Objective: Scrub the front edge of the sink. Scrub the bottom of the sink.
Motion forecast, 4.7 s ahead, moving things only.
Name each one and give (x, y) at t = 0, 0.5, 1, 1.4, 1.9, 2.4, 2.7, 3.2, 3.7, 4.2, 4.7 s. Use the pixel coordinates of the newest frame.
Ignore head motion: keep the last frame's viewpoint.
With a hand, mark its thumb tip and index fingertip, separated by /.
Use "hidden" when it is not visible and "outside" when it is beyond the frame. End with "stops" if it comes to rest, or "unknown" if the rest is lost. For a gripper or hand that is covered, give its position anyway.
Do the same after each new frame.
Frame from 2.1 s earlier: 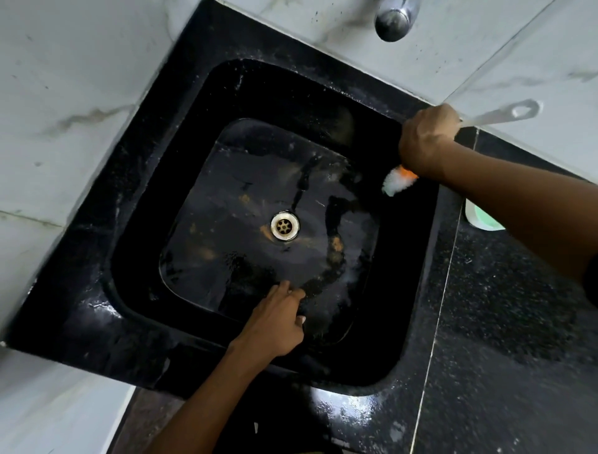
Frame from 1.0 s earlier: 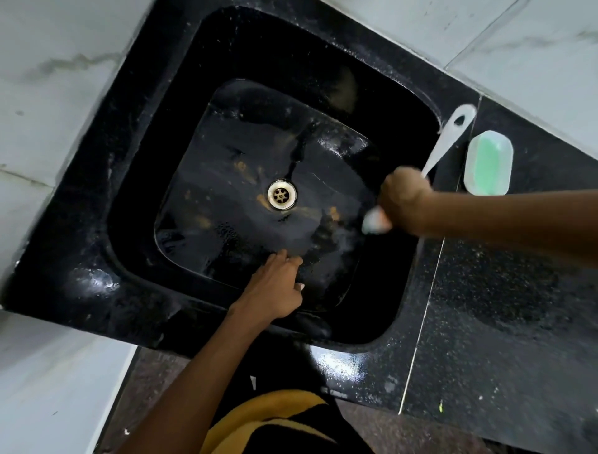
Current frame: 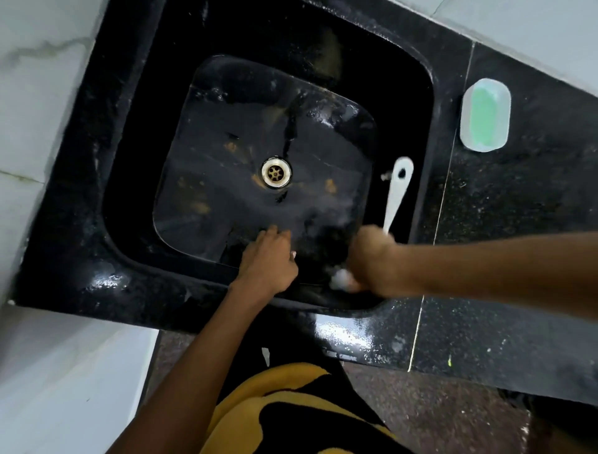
orange and white bottle brush: (378, 239) (291, 240) (253, 253) (302, 251) (272, 251) (326, 259) (231, 249) (269, 162) (250, 163) (250, 167) (302, 146)
left hand: (290, 253)/(287, 237) (200, 264)/(206, 250) (183, 262)/(179, 225) (163, 262)/(155, 232) (149, 266)/(140, 235) (148, 264)/(142, 234) (149, 267)/(144, 232) (173, 244)/(168, 222) (139, 202)/(147, 169) (143, 189)/(155, 154) (143, 187)/(144, 133)
right hand: (377, 258)/(372, 257) (267, 261)/(271, 262) (229, 274)/(220, 269) (283, 269)/(279, 266) (257, 265)/(260, 262) (317, 274)/(312, 273) (220, 264)/(228, 263) (264, 166)/(275, 168) (243, 163)/(249, 168) (242, 171)/(247, 176) (293, 145)/(300, 150)

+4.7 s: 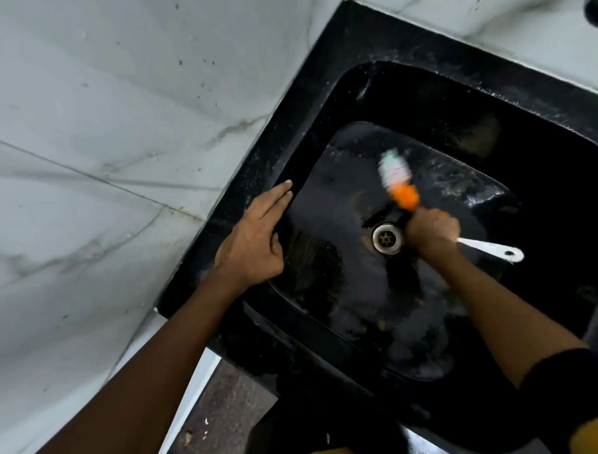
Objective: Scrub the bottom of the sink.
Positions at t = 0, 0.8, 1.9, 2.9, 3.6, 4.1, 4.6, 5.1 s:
orange and white bottle brush: (425, 221) (418, 263) (337, 174) (440, 230) (462, 232) (528, 212) (515, 196) (446, 245)
left hand: (271, 239)/(286, 192) (271, 238)/(288, 194) (274, 240)/(291, 189) (277, 240)/(292, 188) (344, 304)/(353, 252) (369, 320)/(379, 267) (374, 324)/(384, 269) (374, 322)/(381, 267)
right hand: (415, 219)/(420, 224) (408, 257)/(409, 260) (327, 180)/(331, 183) (422, 240)/(433, 238) (446, 240)/(456, 241) (518, 207)/(523, 204) (504, 204)/(508, 195) (438, 241)/(439, 240)

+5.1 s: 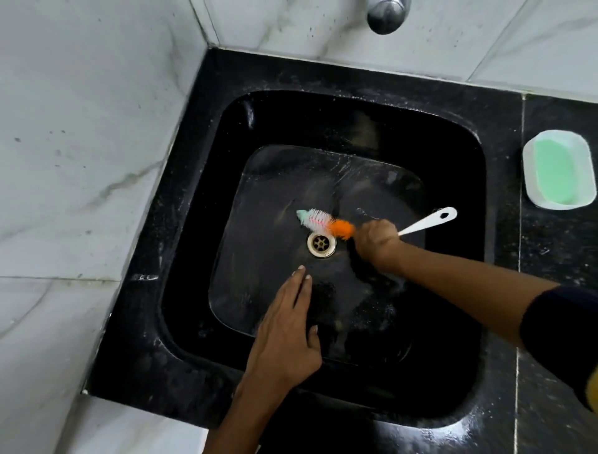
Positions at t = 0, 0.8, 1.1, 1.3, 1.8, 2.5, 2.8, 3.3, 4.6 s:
orange and white bottle brush: (370, 233) (380, 289) (367, 296) (382, 281) (342, 273) (409, 242) (383, 279) (365, 306) (338, 245)
left hand: (316, 325)/(308, 271) (316, 327)/(310, 276) (317, 327)/(309, 276) (319, 328)/(311, 275) (323, 333)/(313, 275) (323, 330)/(311, 273) (322, 333)/(312, 275) (307, 325)/(298, 280) (288, 324)/(270, 304)
right hand: (361, 231)/(364, 230) (370, 298)/(376, 298) (360, 308)/(367, 307) (372, 293)/(379, 290) (345, 276)/(341, 269) (401, 234)/(397, 236) (373, 273)/(376, 281) (365, 306)/(368, 319) (337, 250)/(341, 245)

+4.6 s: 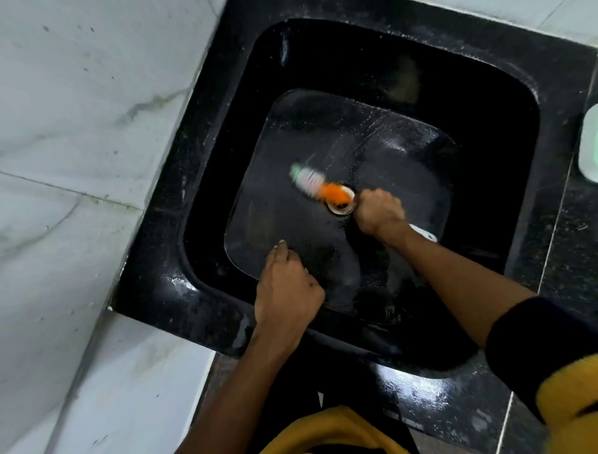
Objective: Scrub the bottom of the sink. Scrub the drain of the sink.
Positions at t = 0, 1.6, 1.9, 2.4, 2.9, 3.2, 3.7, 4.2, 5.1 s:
orange and white bottle brush: (360, 203) hidden (404, 216) (378, 245) (430, 160) (389, 204) (374, 172) (364, 171) (397, 198)
left hand: (303, 271)/(287, 252) (313, 273)/(298, 245) (313, 273)/(298, 243) (312, 273)/(297, 244) (313, 271)/(298, 243) stops

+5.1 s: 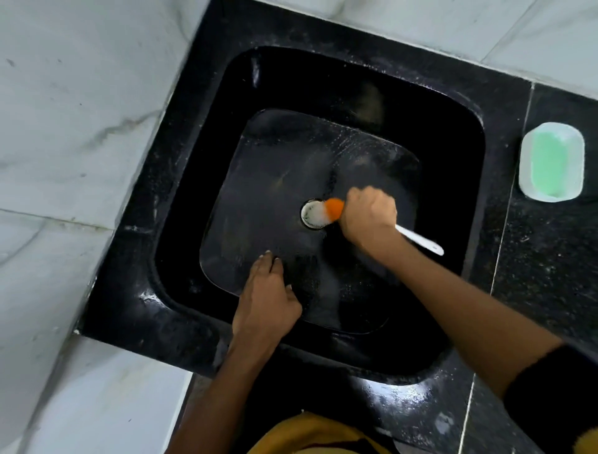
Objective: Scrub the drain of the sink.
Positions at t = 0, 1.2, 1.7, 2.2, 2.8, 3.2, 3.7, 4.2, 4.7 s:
orange and white bottle brush: (364, 213) (353, 214) (363, 236) (350, 242) (379, 218) (378, 235) (388, 226) (339, 266) (347, 267)
right hand: (357, 201)/(355, 200) (321, 205)/(320, 206) (344, 226)/(342, 226) (323, 238)/(320, 232) (352, 211)/(355, 211) (351, 229)/(351, 225) (370, 220)/(373, 218) (333, 262)/(334, 260) (337, 261)/(343, 256)

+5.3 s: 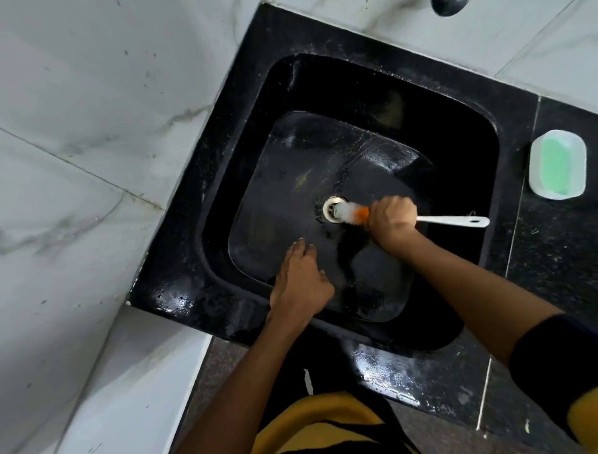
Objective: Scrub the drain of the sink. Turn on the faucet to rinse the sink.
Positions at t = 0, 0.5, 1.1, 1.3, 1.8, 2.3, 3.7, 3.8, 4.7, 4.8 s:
orange and white bottle brush: (400, 218) (386, 234) (355, 223) (342, 231) (339, 231) (344, 219) (288, 217) (284, 219) (259, 235) (259, 235)
chrome faucet knob: (448, 6) (448, 6) (448, 6) (448, 6) (448, 6) (448, 6) outside outside outside outside
left hand: (320, 271)/(308, 243) (323, 271)/(311, 242) (348, 255)/(358, 262) (340, 249)/(352, 260) (337, 239)/(351, 255) (328, 225)/(341, 234) (290, 225)/(297, 231) (286, 227)/(292, 233) (263, 243)/(272, 249) (262, 241)/(273, 248)
right hand: (379, 209)/(379, 210) (363, 223)/(361, 221) (355, 212)/(349, 222) (345, 227)/(335, 238) (336, 235)/(324, 236) (335, 224)/(339, 224) outside outside/(437, 2) (368, 94)/(346, 81) (360, 39)/(338, 26)

